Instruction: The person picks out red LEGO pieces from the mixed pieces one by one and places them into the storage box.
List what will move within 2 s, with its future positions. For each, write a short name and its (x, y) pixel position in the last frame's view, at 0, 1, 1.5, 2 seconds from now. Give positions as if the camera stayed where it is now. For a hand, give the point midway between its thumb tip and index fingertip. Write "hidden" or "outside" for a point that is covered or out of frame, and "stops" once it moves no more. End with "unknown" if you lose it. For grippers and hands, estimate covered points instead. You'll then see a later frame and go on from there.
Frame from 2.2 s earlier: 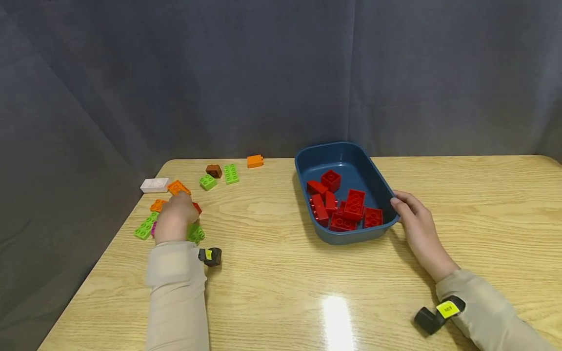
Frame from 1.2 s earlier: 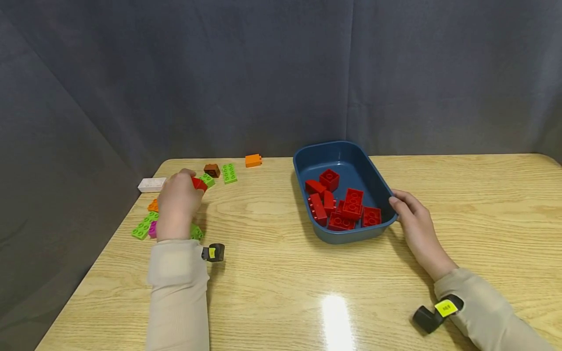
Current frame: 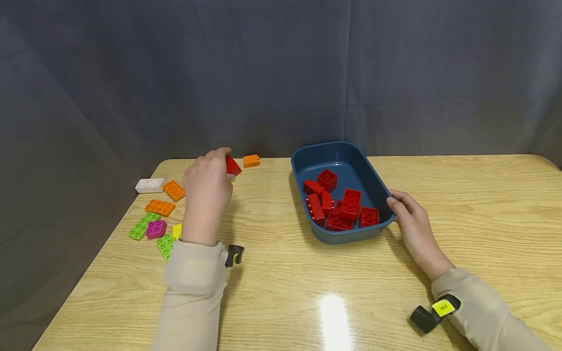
red LEGO brick: (232, 167) (292, 174) (318, 188) (327, 197)
left hand: (236, 166) (292, 172) (317, 185) (325, 191)

